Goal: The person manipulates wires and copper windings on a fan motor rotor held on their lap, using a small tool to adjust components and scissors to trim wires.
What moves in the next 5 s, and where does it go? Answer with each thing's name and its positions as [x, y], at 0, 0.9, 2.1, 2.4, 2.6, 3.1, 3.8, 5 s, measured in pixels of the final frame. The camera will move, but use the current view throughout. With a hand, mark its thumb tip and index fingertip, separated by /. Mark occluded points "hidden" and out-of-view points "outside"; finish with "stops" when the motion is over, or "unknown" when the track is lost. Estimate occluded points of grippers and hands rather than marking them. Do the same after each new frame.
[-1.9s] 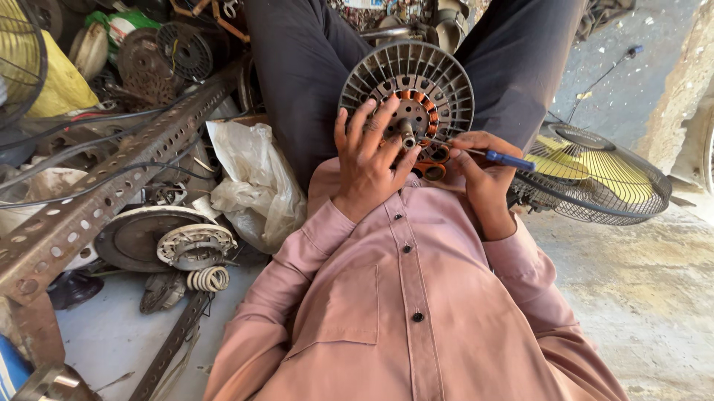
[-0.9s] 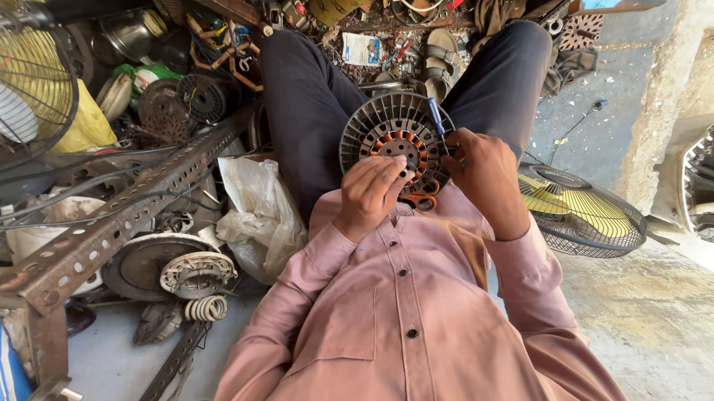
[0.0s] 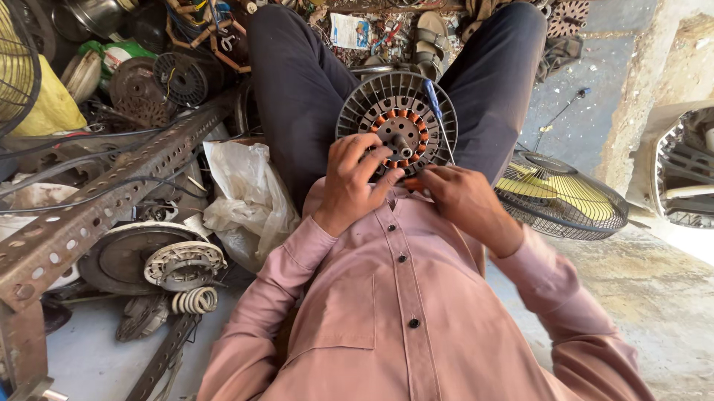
orange-handled scissors: [411, 185] [425, 190] [514, 161] [480, 177] [465, 190] [432, 175] [413, 171] [429, 166]
fan motor with copper windings: [397, 130] [409, 141] [406, 150] [397, 149] [397, 142] [405, 126] [405, 120] [414, 116]
left hand: [403, 172]/[389, 152] [421, 191]/[428, 186] [413, 166]/[413, 151] [407, 166]/[407, 153] [402, 177]/[383, 158] [397, 175]/[391, 169] [399, 179]/[394, 179] [418, 173]/[408, 170]
right hand: [424, 196]/[422, 185] [440, 207]/[464, 181] [515, 157]/[497, 159] [464, 193]/[462, 158] [458, 205]/[449, 167] [427, 193]/[427, 182] [408, 188]/[420, 175] [426, 182]/[434, 166]

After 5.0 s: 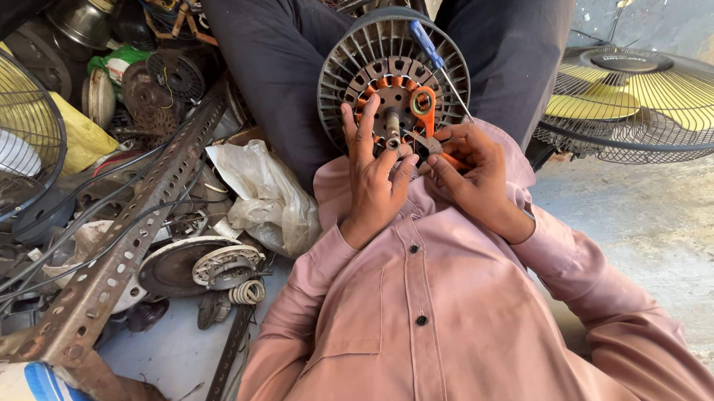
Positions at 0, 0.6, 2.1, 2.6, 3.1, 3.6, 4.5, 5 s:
orange-handled scissors: [431, 140] [425, 147] [422, 140] [420, 143] [419, 144] [424, 145] [450, 128] [435, 127]
left hand: [416, 155]/[407, 152] [412, 151]/[404, 151] [406, 146]/[401, 143] [404, 146]/[402, 143] [405, 145]/[401, 141] [405, 148]/[401, 133] [416, 138]/[409, 134] [411, 136]/[409, 135]
right hand: [432, 157]/[438, 136] [428, 165]/[433, 152] [423, 157]/[435, 152] [422, 164]/[428, 151] [421, 165]/[426, 152] [424, 164]/[433, 158] [449, 149]/[460, 135] [436, 143]/[443, 138]

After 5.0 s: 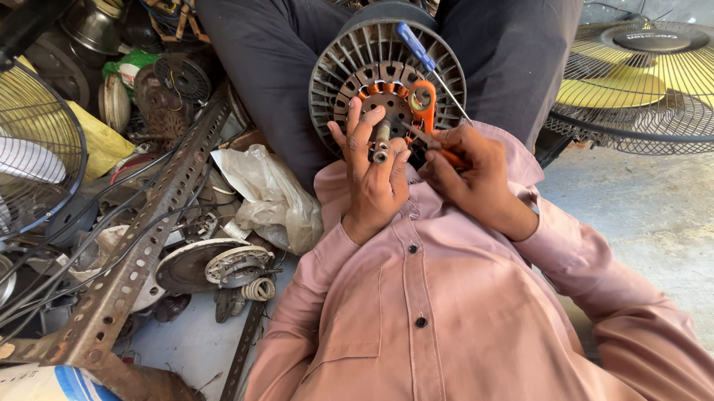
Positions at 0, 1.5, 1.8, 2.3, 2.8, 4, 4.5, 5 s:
orange-handled scissors: [430, 136] [427, 137] [428, 139] [428, 139] [423, 150] [536, 43] outside outside
fan motor with copper windings: [387, 95] [388, 94] [391, 93] [388, 94] [389, 96] [386, 98] [401, 103] [397, 93]
left hand: [404, 148]/[403, 145] [404, 148]/[402, 149] [405, 148]/[404, 145] [404, 149]/[402, 149] [405, 150]/[404, 151] [386, 152]/[383, 144] [365, 140]/[358, 137] [282, 56]/[270, 54]
right hand: [432, 152]/[439, 147] [430, 155]/[441, 150] [430, 158]/[433, 146] [428, 153]/[438, 148] [426, 169]/[433, 158] [528, 80]/[544, 58] outside outside

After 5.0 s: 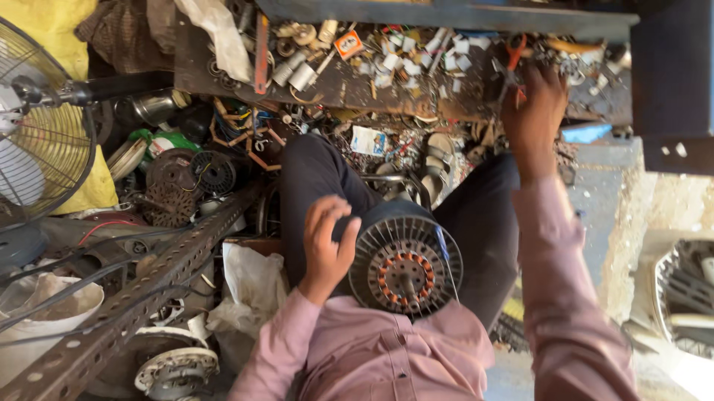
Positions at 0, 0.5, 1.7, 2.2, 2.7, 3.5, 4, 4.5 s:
orange and white matchbox: [348, 45] [348, 45] [344, 20] [333, 23] stops
left hand: [356, 218]/[347, 213] [358, 71]/[356, 51] [359, 61]/[369, 27] [367, 67]/[368, 49] [367, 177]/[367, 170] [376, 184]/[380, 175] stops
right hand: [516, 88]/[516, 68] [450, 136]/[451, 132] [460, 135]/[460, 132] [437, 117]/[438, 110] [415, 84]/[417, 78] [474, 51]/[471, 51] [464, 90]/[465, 84] [424, 86]/[425, 80]

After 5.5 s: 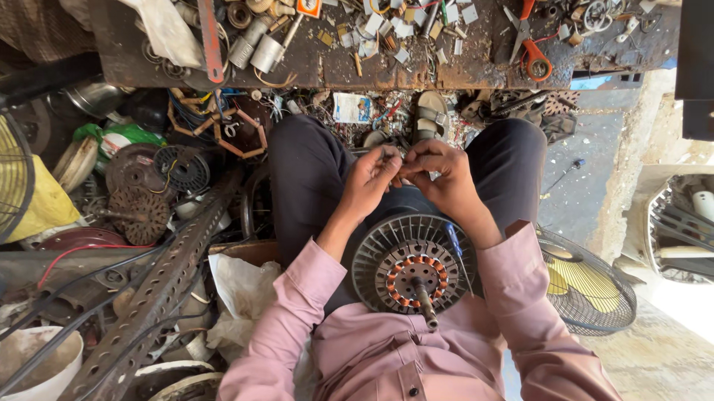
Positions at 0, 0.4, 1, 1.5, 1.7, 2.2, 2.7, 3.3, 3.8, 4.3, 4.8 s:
orange-handled scissors: [525, 33] [525, 33] [539, 39] [417, 129] [382, 147] [378, 152] [402, 132] [403, 147] [528, 62] hidden hidden
small yellowish insulation piece: [399, 163] [397, 159] hidden hidden hidden hidden [391, 114] [393, 122] [379, 149] [356, 289] [423, 349]
left hand: [397, 160]/[402, 160] [394, 159]/[398, 151] [381, 151]/[384, 157] [428, 154]/[427, 156] [392, 124]/[393, 135] [371, 119]/[376, 117] [385, 118]/[392, 121] [392, 121]/[391, 133] [378, 149]/[379, 143] [349, 297]/[356, 297] [420, 362]/[418, 353]
right hand: [407, 172]/[403, 165] [408, 165]/[408, 155] [552, 67]/[550, 24] [452, 167]/[446, 131] [395, 179]/[394, 145] [392, 177]/[400, 125] [409, 156]/[410, 125] [420, 178]/[414, 154] [535, 75]/[553, 61] [531, 155]/[541, 140] [428, 348]/[426, 342]

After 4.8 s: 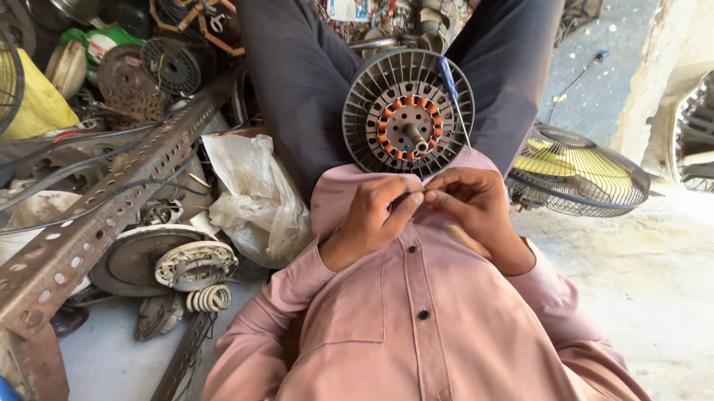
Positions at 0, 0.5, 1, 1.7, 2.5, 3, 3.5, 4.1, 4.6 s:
small yellowish insulation piece: [424, 190] [428, 196] [429, 205] [427, 207] [428, 208] [417, 183] [428, 170] [422, 161] hidden
left hand: [419, 195]/[417, 189] [426, 197]/[423, 197] [426, 211]/[425, 199] [436, 214]/[428, 206] [432, 207]/[426, 203] [419, 181]/[420, 183] [411, 144]/[417, 125] [403, 160]/[396, 152] [409, 179]/[407, 172]
right hand: [431, 196]/[428, 191] [431, 198]/[435, 194] [435, 211]/[431, 205] [436, 214]/[433, 209] [429, 208]/[427, 207] [429, 195]/[425, 187] [435, 174]/[435, 166] [432, 162]/[431, 159] [417, 158]/[414, 148]

